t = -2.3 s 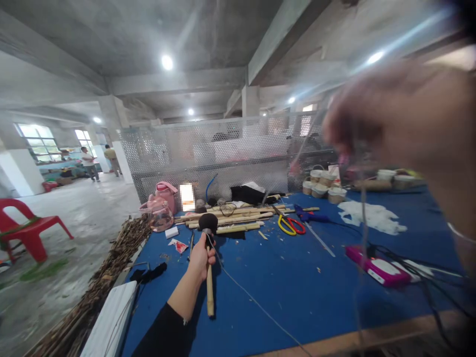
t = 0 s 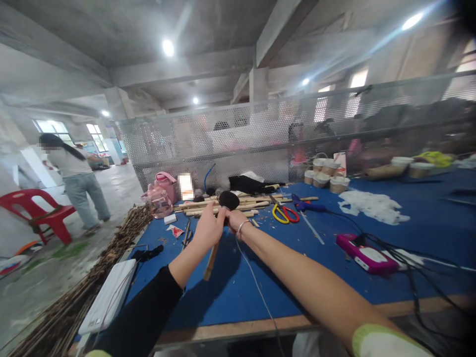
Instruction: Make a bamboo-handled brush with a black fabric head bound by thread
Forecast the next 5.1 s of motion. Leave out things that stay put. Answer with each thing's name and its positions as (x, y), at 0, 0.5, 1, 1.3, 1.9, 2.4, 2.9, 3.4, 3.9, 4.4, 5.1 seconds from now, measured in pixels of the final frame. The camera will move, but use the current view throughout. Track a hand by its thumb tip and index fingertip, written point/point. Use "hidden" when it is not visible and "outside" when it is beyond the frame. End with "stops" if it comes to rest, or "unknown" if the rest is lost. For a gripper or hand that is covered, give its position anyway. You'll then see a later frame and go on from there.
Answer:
bamboo brush with black fabric head: (222, 214) (216, 211) (223, 218) (226, 225) (227, 225) (224, 224) (229, 228) (230, 230) (220, 222) (220, 223) (225, 228)
left hand: (226, 212)/(222, 204) (216, 215)/(215, 206) (223, 218)/(223, 216) (224, 223)/(226, 226) (216, 224)/(216, 220) (222, 230)/(223, 221) (229, 230)/(227, 237) (227, 243)/(228, 228) (221, 230)/(219, 219) (226, 229)/(225, 227) (227, 235)/(220, 221)
right hand: (217, 209)/(219, 219) (229, 214)/(234, 225) (235, 218)/(243, 226) (233, 218)/(239, 224) (231, 224)/(233, 225) (231, 222)/(235, 230) (234, 225)/(235, 226) (228, 226)/(238, 234) (232, 224)/(239, 234) (232, 221)/(241, 230) (228, 226)/(232, 231)

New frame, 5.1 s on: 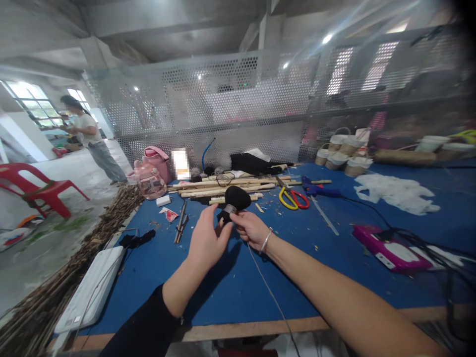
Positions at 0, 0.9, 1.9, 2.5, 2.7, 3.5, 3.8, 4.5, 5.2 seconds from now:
thin grey thread: (264, 280) (268, 277) (273, 281) (273, 278) (272, 282) (281, 286) (280, 288) (272, 279) (279, 286)
left hand: (227, 224)/(219, 207) (225, 220)/(225, 222) (218, 223)/(219, 213) (226, 223)/(222, 218) (228, 226)/(232, 230) (216, 226)/(219, 209) (212, 221)/(218, 207) (223, 226)/(229, 228) (218, 221)/(218, 207)

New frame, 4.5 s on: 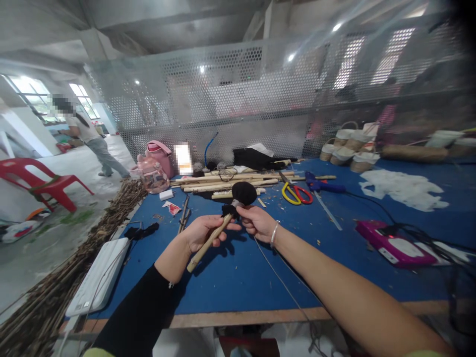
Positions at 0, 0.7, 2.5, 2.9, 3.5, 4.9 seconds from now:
bamboo brush with black fabric head: (229, 212) (225, 205) (174, 204) (186, 201) (209, 202) (221, 203)
thin grey thread: (274, 272) (281, 279) hidden (215, 285) (210, 276) (251, 264)
left hand: (226, 219)/(232, 222) (221, 215)/(221, 202) (172, 193)/(176, 201) (185, 193)/(189, 202) (211, 207)/(211, 198) (220, 214)/(221, 207)

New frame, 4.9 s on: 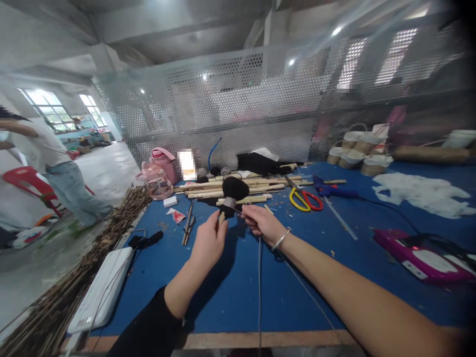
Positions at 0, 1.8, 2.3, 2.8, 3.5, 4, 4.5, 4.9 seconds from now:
bamboo brush with black fabric head: (226, 210) (229, 210) (227, 203) (242, 220) (226, 211) (221, 206) (222, 210) (232, 219)
thin grey thread: (260, 278) (277, 292) (284, 282) (283, 278) (270, 267) (268, 272) (275, 281) (284, 284)
left hand: (226, 222)/(226, 215) (225, 229)/(225, 216) (224, 218)/(221, 206) (239, 227)/(238, 222) (226, 215)/(225, 205) (219, 213)/(220, 200) (224, 213)/(226, 215) (232, 214)/(231, 222)
right hand: (239, 206)/(245, 217) (232, 222)/(237, 226) (246, 199)/(253, 213) (245, 206)/(255, 214) (232, 216)/(235, 224) (237, 215)/(232, 220) (235, 219)/(232, 223) (241, 219)/(240, 216)

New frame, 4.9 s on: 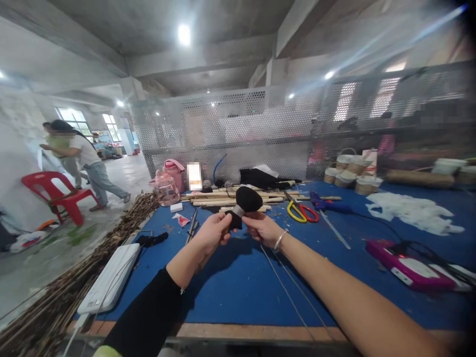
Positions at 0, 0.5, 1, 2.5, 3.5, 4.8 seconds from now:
bamboo brush with black fabric head: (234, 219) (235, 221) (231, 217) (230, 219) (231, 236) (220, 232)
thin grey thread: (279, 279) (272, 276) (272, 271) (283, 282) (279, 284) (276, 283)
left hand: (234, 214)/(233, 223) (239, 228)/(235, 214) (232, 225)/(233, 216) (233, 224)/(230, 218) (231, 220)/(239, 231) (221, 215)/(227, 222)
right hand: (241, 218)/(241, 219) (235, 217)/(243, 223) (237, 216)/(243, 222) (240, 216)/(247, 226) (234, 225)/(237, 232) (232, 230)/(235, 233)

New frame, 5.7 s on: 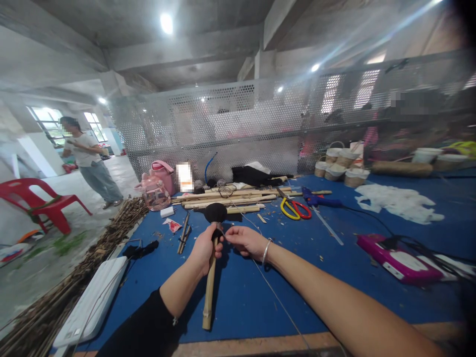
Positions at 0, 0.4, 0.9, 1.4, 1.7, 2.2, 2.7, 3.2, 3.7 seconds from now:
bamboo brush with black fabric head: (215, 240) (215, 240) (215, 240) (216, 240) (216, 240) (218, 231) (219, 230) (230, 228) (215, 218)
thin grey thread: (272, 290) (256, 283) (252, 285) (253, 286) (252, 286) (262, 278) (264, 279) (263, 283) (242, 266)
left hand: (217, 221)/(222, 229) (217, 222)/(221, 231) (217, 222)/(222, 230) (218, 222)/(222, 232) (218, 222)/(222, 232) (228, 223)/(229, 231) (231, 226)/(222, 227) (227, 224)/(224, 224) (215, 224)/(218, 219)
right hand: (224, 236)/(228, 238) (233, 220)/(232, 217) (233, 226)/(236, 212) (233, 235)/(234, 216) (235, 235)/(236, 216) (225, 223)/(232, 233) (229, 224)/(233, 228) (234, 220)/(230, 223) (231, 219)/(241, 231)

